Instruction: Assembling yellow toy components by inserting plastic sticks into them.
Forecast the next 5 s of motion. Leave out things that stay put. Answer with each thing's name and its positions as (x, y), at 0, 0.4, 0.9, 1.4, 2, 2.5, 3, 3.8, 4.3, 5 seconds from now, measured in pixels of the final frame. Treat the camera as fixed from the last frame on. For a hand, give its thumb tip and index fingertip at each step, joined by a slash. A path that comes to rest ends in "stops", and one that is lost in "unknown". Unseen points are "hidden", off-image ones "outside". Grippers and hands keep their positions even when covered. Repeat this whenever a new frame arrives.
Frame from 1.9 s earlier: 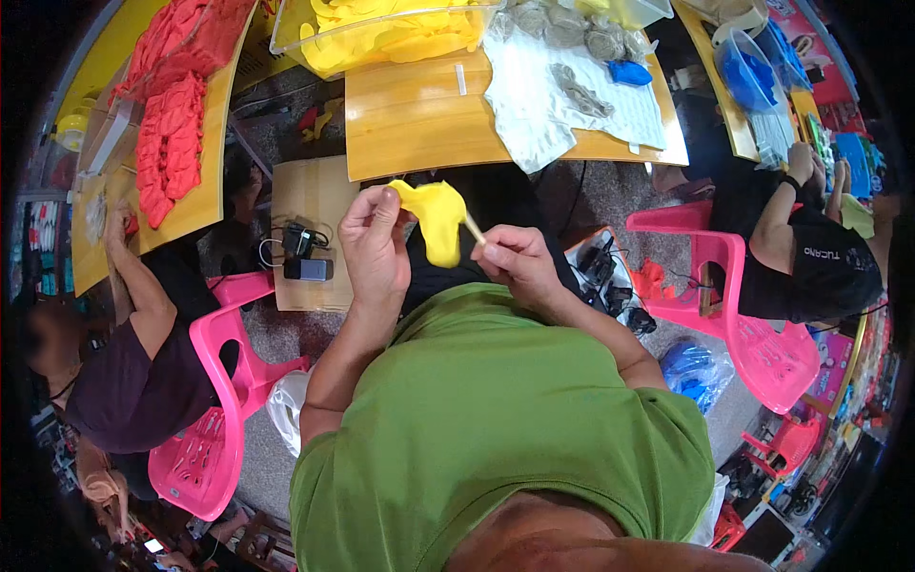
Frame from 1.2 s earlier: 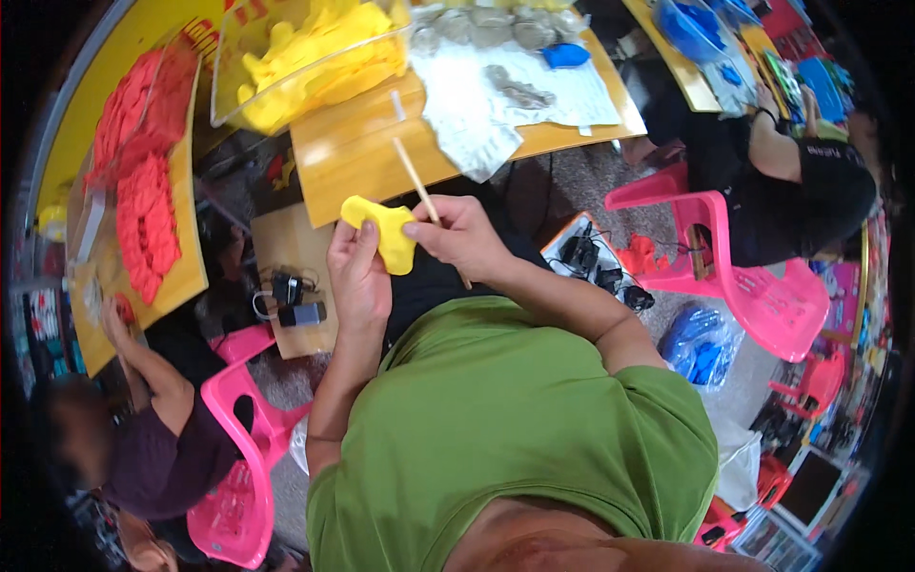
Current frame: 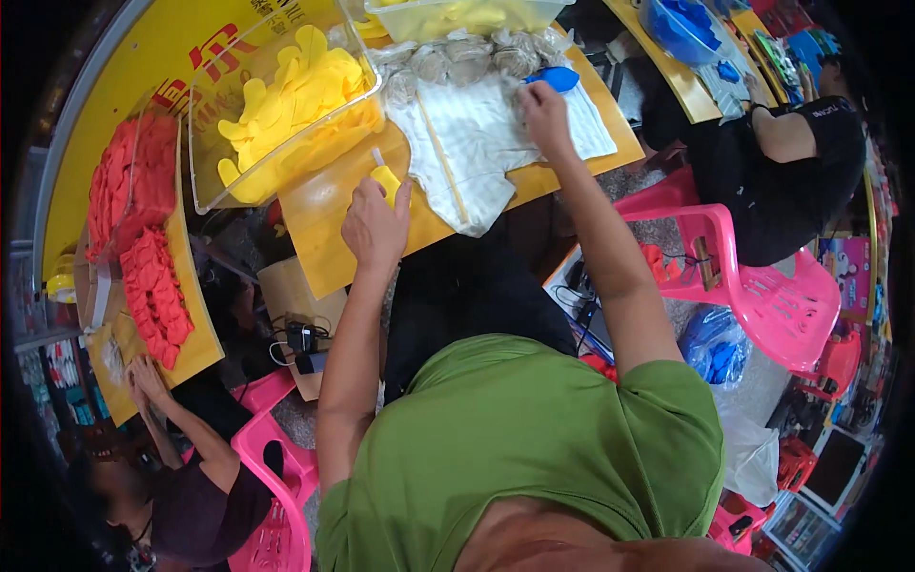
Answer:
yellow fabric toy shell: (386, 182) (386, 187) (405, 215) (403, 229) (413, 249) (422, 247) (436, 287) (427, 274) (428, 290) (420, 271)
gray plastic filler pouch: (516, 106) (488, 173) (440, 216) (446, 232) (455, 267) (465, 267) (470, 276) (464, 275) (464, 284) (463, 274)
left hand: (403, 183)/(378, 191) (384, 188)/(370, 194) (398, 217)/(392, 224) (427, 248)/(401, 244) (422, 273)/(402, 243) (421, 271)/(413, 251) (425, 277)/(422, 265) (422, 285)/(417, 280) (422, 291)/(417, 290) (406, 279)/(404, 275)
right hand: (517, 93)/(518, 99) (490, 139)/(467, 146) (420, 228)/(425, 210) (431, 242)/(431, 221) (437, 272)/(437, 242) (439, 271)/(442, 244) (439, 279)/(440, 257) (437, 282)/(436, 258) (436, 288)/(434, 268) (449, 269)/(445, 259)

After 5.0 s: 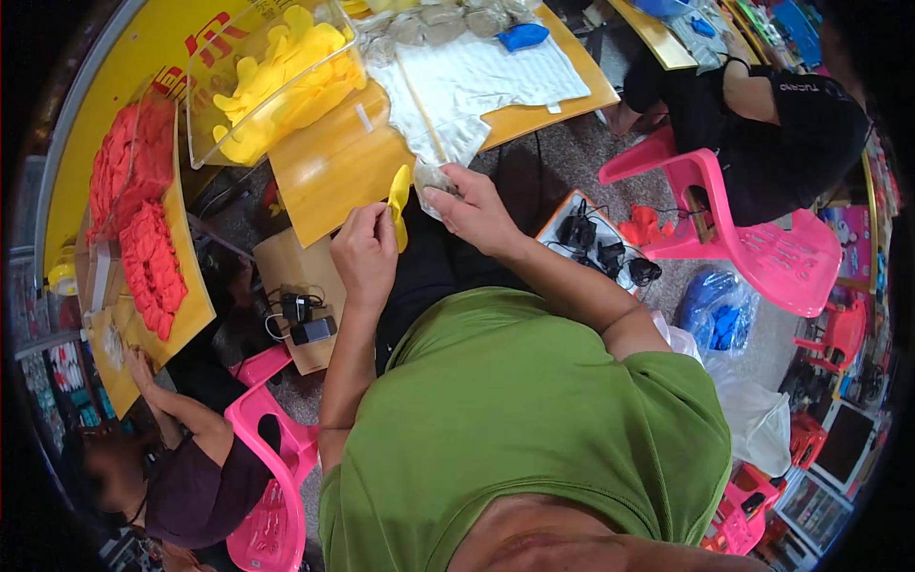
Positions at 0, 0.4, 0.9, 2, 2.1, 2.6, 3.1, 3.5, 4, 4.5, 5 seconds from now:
yellow fabric toy shell: (399, 203) (408, 198) (426, 191) (403, 196) (402, 194) (391, 211) (400, 215) (399, 212) (399, 203) (399, 208) (414, 220)
gray plastic filler pouch: (433, 186) (422, 216) (422, 212) (440, 224) (439, 224) (428, 218) (427, 228) (439, 236) (431, 237) (422, 213) (449, 248)
left hand: (385, 211)/(383, 208) (394, 208)/(390, 203) (413, 214)/(410, 208) (414, 227)/(412, 224) (413, 228)/(410, 224) (418, 232)/(413, 229) (417, 238)/(412, 235) (413, 234)/(409, 229) (404, 226)/(403, 227) (418, 229)/(413, 231) (397, 226)/(399, 222)
right hand: (426, 198)/(423, 191) (419, 217)/(408, 208) (428, 217)/(436, 213) (430, 209)/(428, 200) (431, 211)/(429, 203) (420, 225)/(427, 223) (420, 223)/(425, 241) (425, 221)/(420, 229) (421, 219)/(418, 225) (421, 214)/(416, 209) (426, 215)/(424, 225)

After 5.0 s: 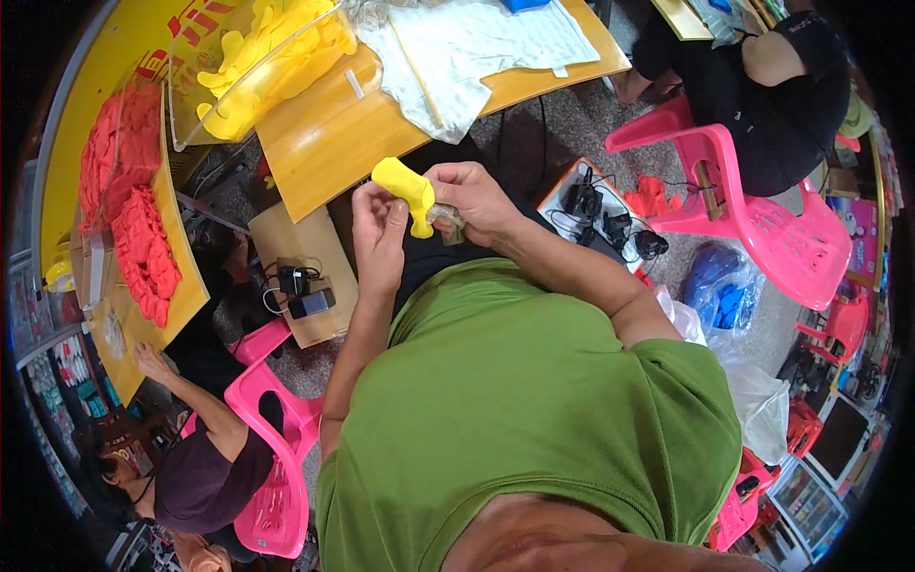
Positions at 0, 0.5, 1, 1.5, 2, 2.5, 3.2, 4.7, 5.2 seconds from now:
yellow fabric toy shell: (409, 190) (407, 195) (407, 205) (416, 212) (392, 204) (405, 202) (403, 213) (383, 125) (387, 123)
gray plastic filler pouch: (446, 220) (442, 220) (441, 223) (444, 212) (422, 214) (430, 196) (435, 210) (418, 144) (419, 146)
left hand: (390, 197)/(393, 193) (410, 212)/(410, 197) (417, 218)/(420, 206) (405, 206)/(403, 197) (391, 194)/(384, 183) (411, 197)/(406, 191) (405, 190)/(400, 188) (395, 153)/(389, 150) (388, 150)/(388, 154)
right hand: (422, 185)/(419, 195) (426, 194)/(426, 183) (421, 206)/(423, 192) (422, 205)/(426, 211) (414, 216)/(405, 209) (424, 199)/(438, 185) (442, 216)/(416, 193) (415, 128)/(409, 130) (407, 144)/(407, 143)

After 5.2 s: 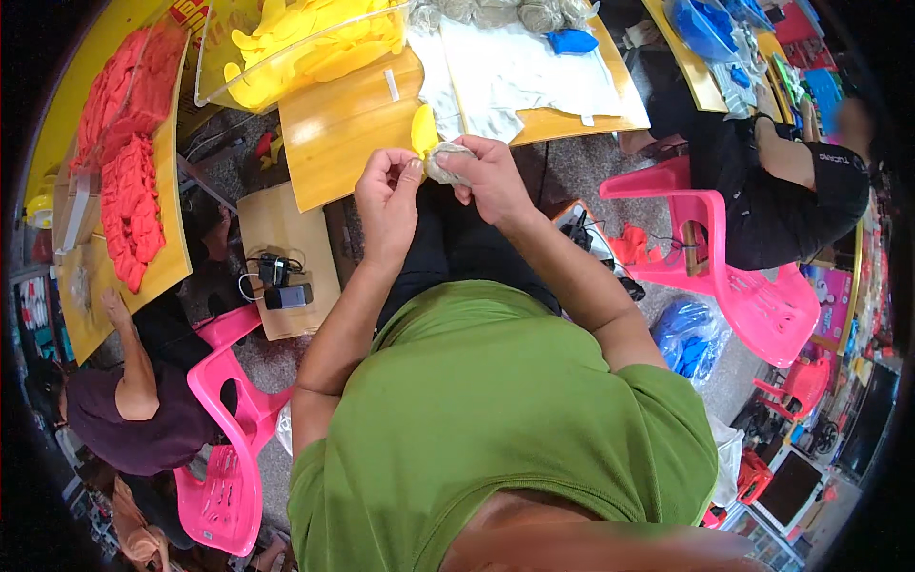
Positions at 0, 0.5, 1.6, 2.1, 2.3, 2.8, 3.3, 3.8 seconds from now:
yellow fabric toy shell: (423, 133) (405, 121) (388, 120) (393, 130) (380, 128) (378, 128) (369, 130) (370, 141)
gray plastic filler pouch: (449, 163) (434, 155) (411, 142) (417, 153) (402, 155) (395, 162) stops
left hand: (419, 161)/(418, 165) (410, 139)/(410, 143) (400, 144)/(395, 148) (397, 153)/(396, 159) (392, 148)/(394, 155) (383, 150)/(386, 154) (381, 152)/(380, 158) (376, 155)/(377, 159)
right hand: (439, 159)/(437, 158) (433, 164)/(429, 150) (412, 148)/(409, 138) (414, 148)/(426, 144) (408, 158)/(411, 153) (400, 156)/(407, 155) (393, 139)/(397, 141) (386, 146)/(395, 139)

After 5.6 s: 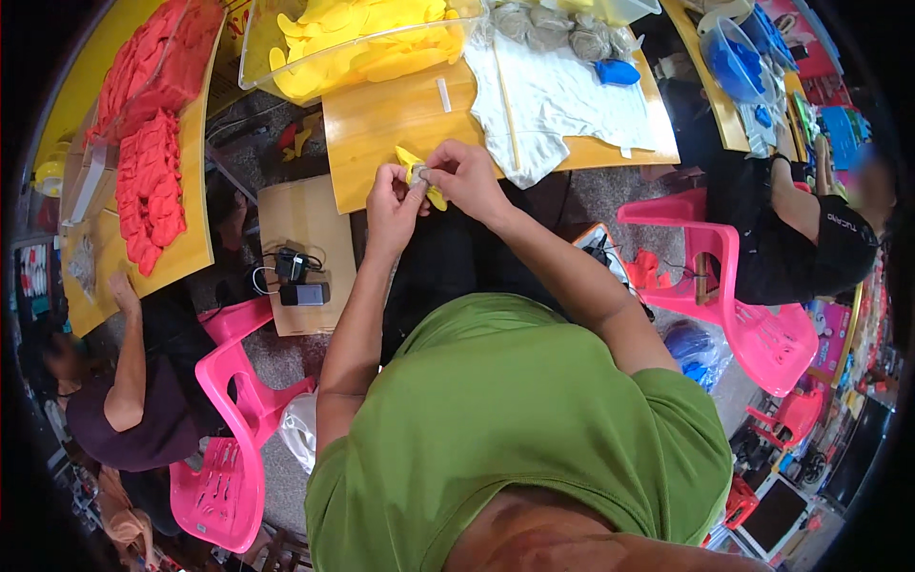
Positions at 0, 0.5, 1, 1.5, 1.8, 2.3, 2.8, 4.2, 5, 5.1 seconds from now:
yellow fabric toy shell: (415, 169) (413, 168) (414, 174) (416, 170) (431, 175) (483, 163) (485, 168) (444, 253) (437, 236) (458, 222)
gray plastic filler pouch: (417, 177) (419, 174) (420, 180) (418, 185) (432, 181) (503, 161) (515, 168) (465, 240) (456, 233) (489, 229)
left hand: (422, 177)/(414, 179) (418, 170)/(405, 180) (419, 176)/(406, 186) (418, 180)/(407, 192) (422, 177)/(414, 184) (424, 209)/(425, 217) (444, 234)/(442, 241) (443, 259)/(444, 242) (474, 290)/(469, 218) (472, 287)/(468, 216)
right hand: (427, 175)/(436, 169) (434, 192)/(441, 179) (435, 179)/(442, 176) (436, 199)/(441, 189) (446, 195)/(447, 169) (500, 184)/(495, 176) (511, 187)/(506, 180) (469, 261)/(471, 245) (459, 258)/(448, 227) (469, 250)/(475, 215)

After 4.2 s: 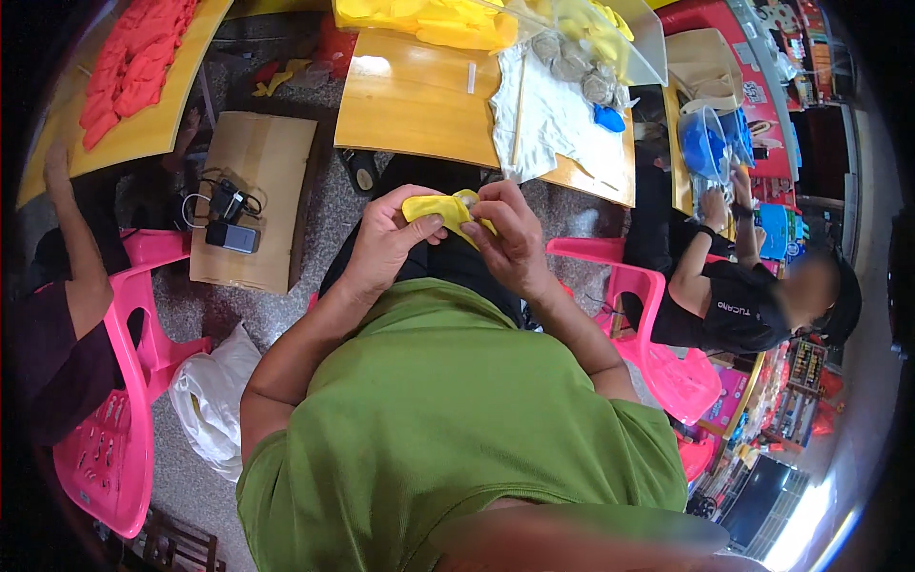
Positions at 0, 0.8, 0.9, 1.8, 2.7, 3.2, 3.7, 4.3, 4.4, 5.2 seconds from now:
yellow fabric toy shell: (443, 212) (430, 198) (473, 185) (456, 198) (437, 221) (435, 219) (425, 227) (435, 229) (441, 228) (430, 243)
gray plastic filler pouch: (469, 204) (450, 200) (501, 199) hidden (447, 210) (428, 209) (417, 221) (425, 221) (431, 218) (439, 234)
left hand: (441, 217)/(444, 202) (455, 258)/(458, 193) (454, 256)/(458, 190) (448, 242)/(458, 195) (424, 225)/(424, 199) (404, 224)/(408, 209) (376, 246)/(379, 232) (417, 243)/(412, 218) (419, 241)/(415, 218) (422, 260)/(413, 243)
right hand: (466, 226)/(476, 210) (447, 224)/(448, 190) (474, 214)/(491, 182) (469, 215)/(468, 205) (444, 244)/(449, 221) (455, 236)/(451, 211) (449, 247)/(452, 223) (460, 250)/(465, 222) (468, 250)/(476, 224) (461, 257)/(479, 249)

